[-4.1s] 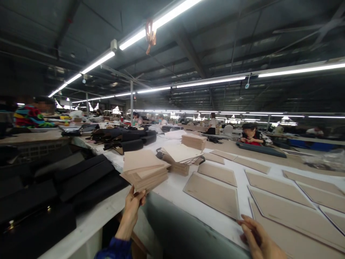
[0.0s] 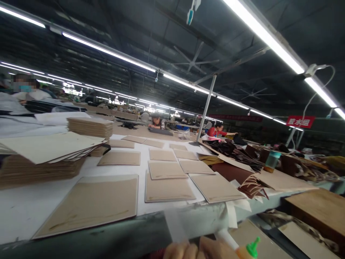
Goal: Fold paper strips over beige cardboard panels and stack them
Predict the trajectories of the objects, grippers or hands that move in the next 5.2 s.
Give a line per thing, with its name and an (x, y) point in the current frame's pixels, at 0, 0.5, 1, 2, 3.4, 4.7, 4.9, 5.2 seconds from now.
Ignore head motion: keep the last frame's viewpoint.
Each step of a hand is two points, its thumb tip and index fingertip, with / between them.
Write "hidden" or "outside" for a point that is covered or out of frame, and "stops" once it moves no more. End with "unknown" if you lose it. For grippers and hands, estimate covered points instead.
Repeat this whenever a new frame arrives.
white paper strip: hidden (127, 243) (80, 240) (95, 210) (95, 216) stops

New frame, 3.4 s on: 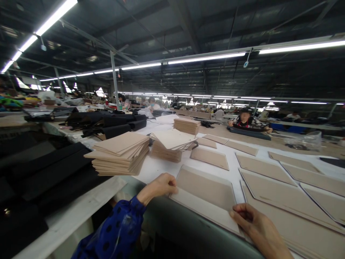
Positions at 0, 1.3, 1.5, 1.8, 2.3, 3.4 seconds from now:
left hand: (177, 191)/(175, 190) (180, 192)/(175, 192) (179, 192)/(176, 192) (178, 192)/(175, 191) (179, 193)/(175, 192) (174, 192)/(184, 177)
right hand: (232, 210)/(234, 212) (235, 215)/(238, 213) (234, 215)/(237, 213) (234, 214)/(237, 214) (237, 218)/(238, 215) (238, 218)/(225, 201)

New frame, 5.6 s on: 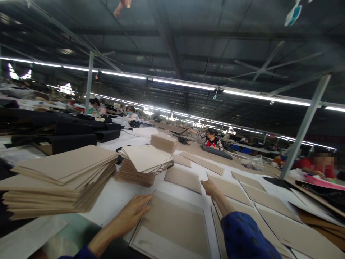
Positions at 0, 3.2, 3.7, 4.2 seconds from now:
left hand: (150, 206)/(155, 195) outside/(162, 232) outside/(167, 233) outside/(168, 239)

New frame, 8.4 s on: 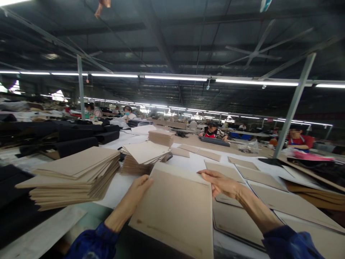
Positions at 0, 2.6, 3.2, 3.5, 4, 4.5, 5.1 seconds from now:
beige cardboard panel: (177, 207) (172, 201) stops
white paper strip: hidden outside (183, 225) (174, 215) (170, 208) (171, 216) (170, 217)
right hand: (201, 178)/(197, 176) outside (215, 229)/(208, 217) (200, 214)/(202, 209) (189, 207)/(192, 210) (192, 212)/(193, 218) (191, 213)/(191, 219)

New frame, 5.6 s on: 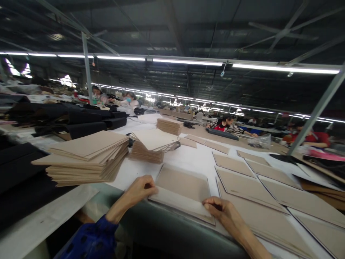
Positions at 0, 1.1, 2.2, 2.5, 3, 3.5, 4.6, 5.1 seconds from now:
left hand: (157, 189)/(152, 191) (158, 189)/(152, 191) (159, 189)/(152, 191) (158, 190)/(152, 191) (157, 191)/(153, 191) (158, 191)/(152, 192) (157, 191)/(153, 192) (157, 191)/(160, 188)
right hand: (204, 203)/(203, 208) (209, 209)/(204, 211) (210, 215)/(205, 216) (211, 212)/(205, 216) (208, 209)/(205, 215) (210, 210)/(205, 214) (203, 209)/(194, 215) (207, 210)/(197, 214)

